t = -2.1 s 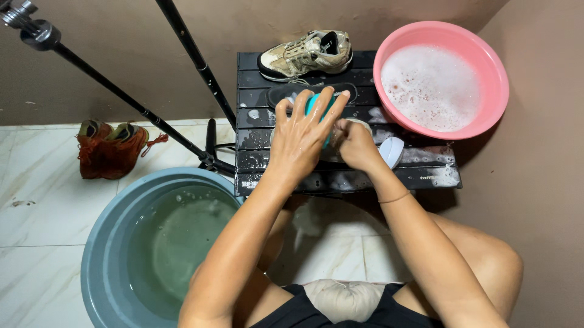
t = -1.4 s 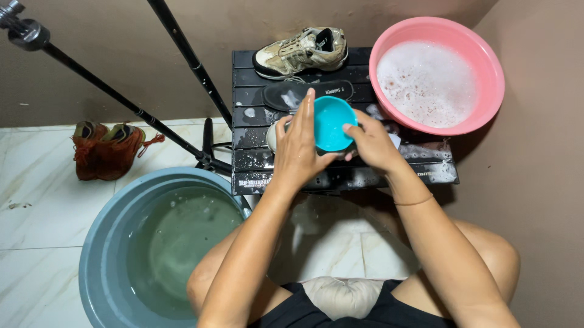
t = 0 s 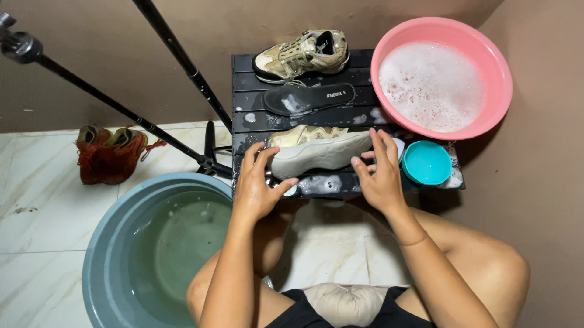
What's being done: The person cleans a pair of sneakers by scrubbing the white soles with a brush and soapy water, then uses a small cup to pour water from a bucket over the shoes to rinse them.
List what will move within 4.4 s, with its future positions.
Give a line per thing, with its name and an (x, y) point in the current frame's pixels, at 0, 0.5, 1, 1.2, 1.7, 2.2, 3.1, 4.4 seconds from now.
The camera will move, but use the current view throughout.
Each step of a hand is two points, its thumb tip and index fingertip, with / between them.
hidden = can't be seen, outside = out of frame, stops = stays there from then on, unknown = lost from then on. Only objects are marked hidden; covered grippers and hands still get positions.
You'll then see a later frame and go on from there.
beige sneaker with white sole: (319, 150) (309, 153) (302, 156) (313, 148) (315, 143) (315, 144) (314, 142) (327, 153)
pale lavender scrub brush: (399, 149) (399, 149) (399, 149) (399, 149) (399, 149) (380, 157) (415, 113) (365, 179)
left hand: (295, 185)/(277, 152) (277, 180)/(254, 145) (276, 169)/(252, 140) (307, 179)/(291, 140) (312, 201)/(306, 148) (310, 197)/(294, 150) (322, 198)/(316, 156) (336, 214)/(324, 162)
right hand: (356, 160)/(373, 132) (352, 163)/(358, 148) (335, 196)/(349, 169) (326, 205)/(344, 188) (353, 203)/(346, 184) (376, 165)/(382, 146) (406, 113)/(433, 106) (347, 179)/(359, 156)

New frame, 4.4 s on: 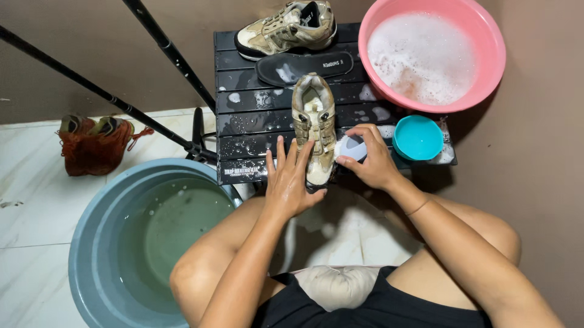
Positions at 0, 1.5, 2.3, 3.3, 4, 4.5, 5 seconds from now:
pale lavender scrub brush: (350, 149) (335, 173) (332, 172) (341, 148) (341, 155) (341, 159) (336, 162)
right hand: (338, 158)/(349, 134) (320, 200)/(329, 167) (315, 199)/(322, 171) (323, 169)/(338, 144) (324, 177)/(333, 151) (327, 185)/(330, 156) (321, 193)/(325, 160)

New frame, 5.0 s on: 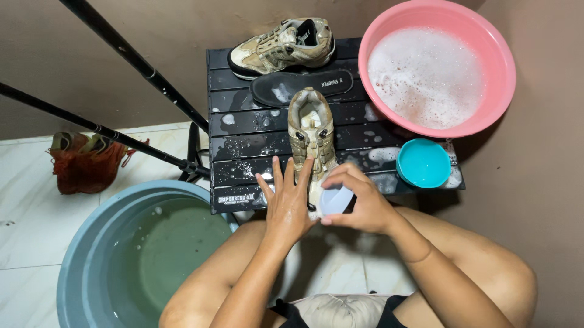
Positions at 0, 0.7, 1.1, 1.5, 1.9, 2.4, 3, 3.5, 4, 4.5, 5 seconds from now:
pale lavender scrub brush: (335, 200) (342, 172) (331, 191) (341, 170) (340, 173) (340, 171) (340, 172) (340, 168) (336, 177) (336, 179) (338, 186)
left hand: (318, 219)/(310, 155) (329, 213)/(310, 154) (324, 215)/(313, 155) (324, 212)/(314, 157) (328, 207)/(313, 157) (328, 208)/(315, 156) (333, 209)/(314, 156) (331, 206)/(312, 158) (335, 200)/(315, 156) (335, 202)/(315, 156) (334, 205)/(316, 156)
right hand: (320, 223)/(324, 186) (324, 182)/(344, 164) (316, 214)/(328, 190) (324, 189)/(342, 171) (327, 185)/(342, 168) (327, 184)/(343, 165) (329, 182)/(343, 166) (327, 179)/(344, 164) (321, 188)/(338, 169) (322, 193)/(338, 174) (327, 206)/(338, 183)

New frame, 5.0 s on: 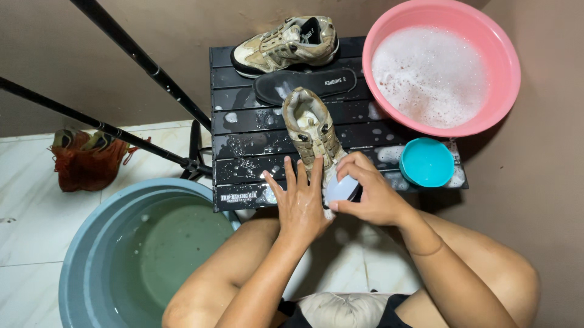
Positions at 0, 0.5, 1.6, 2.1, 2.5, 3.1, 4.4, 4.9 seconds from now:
pale lavender scrub brush: (340, 187) (344, 195) (352, 174) (350, 182) (354, 170) (344, 198) stops
left hand: (337, 205)/(319, 157) (334, 215)/(317, 155) (330, 212)/(317, 157) stops
right hand: (329, 206)/(340, 184) (334, 217)/(345, 192) (341, 187)/(354, 173) (340, 198)/(351, 180) (345, 183)/(359, 171) (333, 218)/(342, 198) (336, 211)/(346, 192) (337, 214)/(347, 194)

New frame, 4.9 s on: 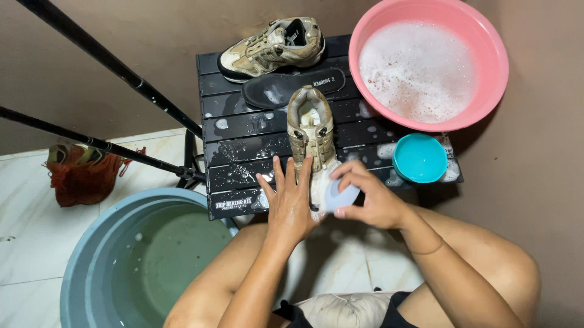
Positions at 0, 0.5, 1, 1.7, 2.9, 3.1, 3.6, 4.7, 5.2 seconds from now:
beige sneaker with white sole: (312, 145) (312, 144) (313, 145) (313, 144) (305, 145) (298, 144) (311, 146) (306, 145) (320, 145)
pale lavender scrub brush: (341, 195) (339, 181) (335, 182) (350, 170) (351, 191) (349, 178) (358, 166) (348, 177) (341, 193)
left hand: (323, 216)/(309, 154) (324, 212)/(310, 155) (309, 211)/(311, 156) (314, 213)/(311, 155) (331, 211)/(296, 160) (327, 210)/(290, 164) (332, 209)/(311, 157) (334, 202)/(306, 154) (322, 214)/(326, 156)
right hand: (332, 214)/(342, 194) (326, 197)/(337, 176) (322, 197)/(335, 180) (339, 183)/(354, 170) (340, 204)/(349, 183) (337, 195)/(347, 172) (346, 176)/(361, 161) (334, 193)/(348, 165) (329, 211)/(346, 196)

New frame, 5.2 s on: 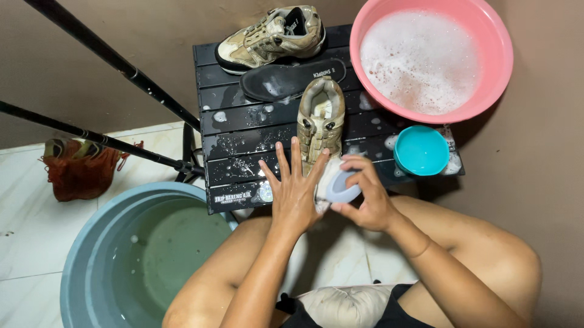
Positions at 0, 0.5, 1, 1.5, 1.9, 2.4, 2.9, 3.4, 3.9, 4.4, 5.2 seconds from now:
beige sneaker with white sole: (320, 138) (320, 138) (319, 139) (321, 138) (315, 133) (315, 134) (310, 133) stops
pale lavender scrub brush: (341, 186) (341, 199) (341, 194) (343, 193) (352, 167) (349, 180) (347, 184) (342, 187) (335, 188) (332, 189) (330, 173)
left hand: (322, 208)/(327, 149) (319, 211)/(324, 149) (322, 208)/(324, 147) (315, 211)/(321, 151) (319, 206)/(314, 150) (306, 205)/(312, 151) (315, 204)/(310, 151) (314, 200)/(309, 149) (310, 204)/(309, 149) (312, 199)/(309, 151) (321, 202)/(312, 153)
right hand: (329, 204)/(347, 189) (330, 221)/(340, 209) (332, 215)/(339, 196) (333, 213)/(340, 190) (344, 179)/(358, 166) (340, 196)/(352, 181) (339, 203)/(348, 189) (334, 207)/(343, 190) (323, 210)/(332, 182) (320, 212)/(329, 183) (317, 194)/(324, 163)

